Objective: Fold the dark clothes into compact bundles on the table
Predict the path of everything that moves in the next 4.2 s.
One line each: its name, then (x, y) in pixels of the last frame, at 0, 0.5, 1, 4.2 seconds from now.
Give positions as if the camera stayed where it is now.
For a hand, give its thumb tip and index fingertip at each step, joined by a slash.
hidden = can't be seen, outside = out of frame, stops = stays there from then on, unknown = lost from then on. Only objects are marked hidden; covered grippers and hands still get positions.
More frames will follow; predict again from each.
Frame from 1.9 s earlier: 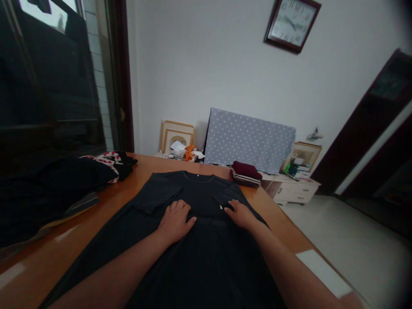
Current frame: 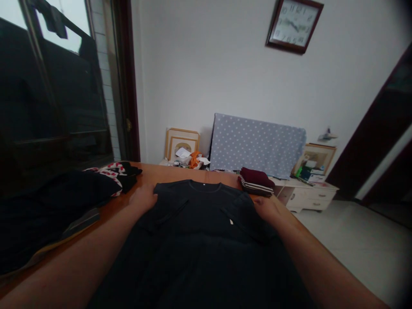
left hand: (156, 195)/(155, 190) (167, 193)/(169, 179) (167, 194)/(168, 188) (154, 204)/(152, 198)
right hand: (256, 205)/(253, 206) (234, 196)/(233, 190) (236, 198)/(236, 194) unknown

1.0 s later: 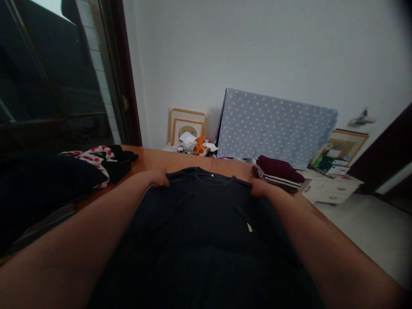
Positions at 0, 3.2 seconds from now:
left hand: (165, 187)/(167, 177) (146, 200)/(145, 192)

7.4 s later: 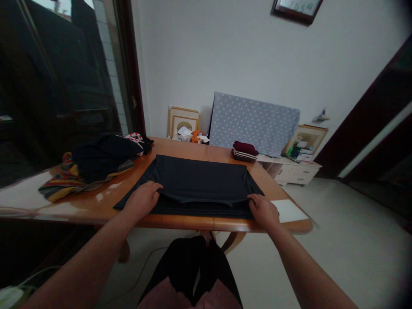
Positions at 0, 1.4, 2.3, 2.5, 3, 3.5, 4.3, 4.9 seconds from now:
dark T-shirt: (201, 187) (197, 193) (202, 185) (203, 185) (209, 170) (217, 162) (222, 164) (220, 159)
left hand: (157, 192)/(163, 189) (141, 188)/(138, 188) (156, 186)/(155, 183) (162, 180)/(161, 178) (191, 169)/(190, 168) (242, 169)/(241, 171) (239, 171)/(239, 169) (246, 176)/(247, 176)
right hand: (253, 202)/(249, 197) (257, 201)/(260, 207) (258, 200)/(256, 198) (252, 190)/(252, 186) (253, 177)/(251, 179) (247, 176)/(245, 176) (248, 169)/(249, 165) (250, 163)/(250, 163)

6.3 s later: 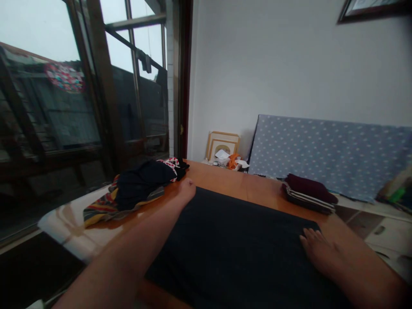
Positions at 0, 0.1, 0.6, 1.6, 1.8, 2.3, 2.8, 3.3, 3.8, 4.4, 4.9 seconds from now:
dark T-shirt: (235, 249) (235, 249) (212, 237) (220, 228) (227, 229) (226, 234) (221, 239) (229, 272) (233, 264) (228, 250) (228, 250)
left hand: (195, 187)/(196, 187) (186, 189)/(187, 189) (186, 201)/(186, 199) (187, 189)/(186, 187) (186, 184)/(185, 186) (188, 193)/(190, 192) (179, 198)/(183, 198) (156, 218)/(155, 222) (150, 235)/(154, 226) (185, 259)/(184, 235) (184, 260)/(185, 237)

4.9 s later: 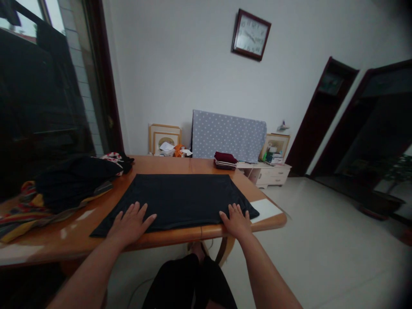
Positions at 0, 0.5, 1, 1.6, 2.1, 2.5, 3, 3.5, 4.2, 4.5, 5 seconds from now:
dark T-shirt: (182, 202) (180, 201) (178, 204) (178, 201) (173, 204) (170, 205) (155, 210) (152, 211) (161, 208) (158, 204) (168, 202)
left hand: (152, 218)/(148, 208) (176, 208)/(173, 201) (246, 214)/(238, 201) (240, 199)/(241, 201) (227, 193)/(230, 191) (184, 192)/(185, 187) (120, 210)/(123, 206) (106, 215)/(101, 209) (103, 217)/(103, 214) (114, 214)/(106, 220) (132, 213)/(128, 216)
right hand: (223, 213)/(231, 206) (252, 208)/(253, 205) (252, 202)/(253, 206) (238, 182)/(240, 185) (224, 177)/(226, 176) (194, 165)/(194, 164) (143, 174)/(143, 172) (157, 174)/(158, 176) (191, 187)/(192, 189) (184, 199)/(190, 202) (198, 203)/(200, 207)

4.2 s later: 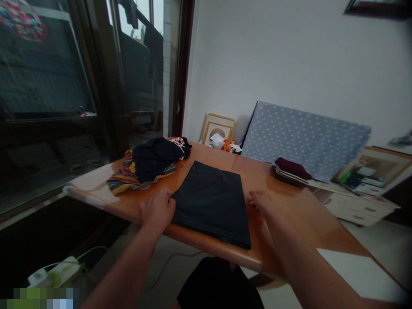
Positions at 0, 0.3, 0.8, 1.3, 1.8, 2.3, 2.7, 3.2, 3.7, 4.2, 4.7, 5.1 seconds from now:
dark T-shirt: (212, 203) (211, 198) (221, 200) (247, 210) (243, 210) (214, 206) (220, 205) (234, 212) (232, 210) (233, 209) (231, 206) (227, 204)
left hand: (171, 199)/(171, 194) (179, 198)/(171, 200) (193, 203)/(188, 203) (218, 207)/(213, 206) unknown
right hand: (250, 194)/(251, 197) (242, 206)/(249, 213) (261, 219)/(262, 225) (291, 235)/(295, 243) (292, 242)/(290, 229) (266, 224)/(259, 219) (284, 219)/(283, 218) (297, 246)/(299, 250) (302, 249)/(301, 253) (303, 252)/(303, 253) (302, 256)/(295, 252) (305, 257)/(299, 254)

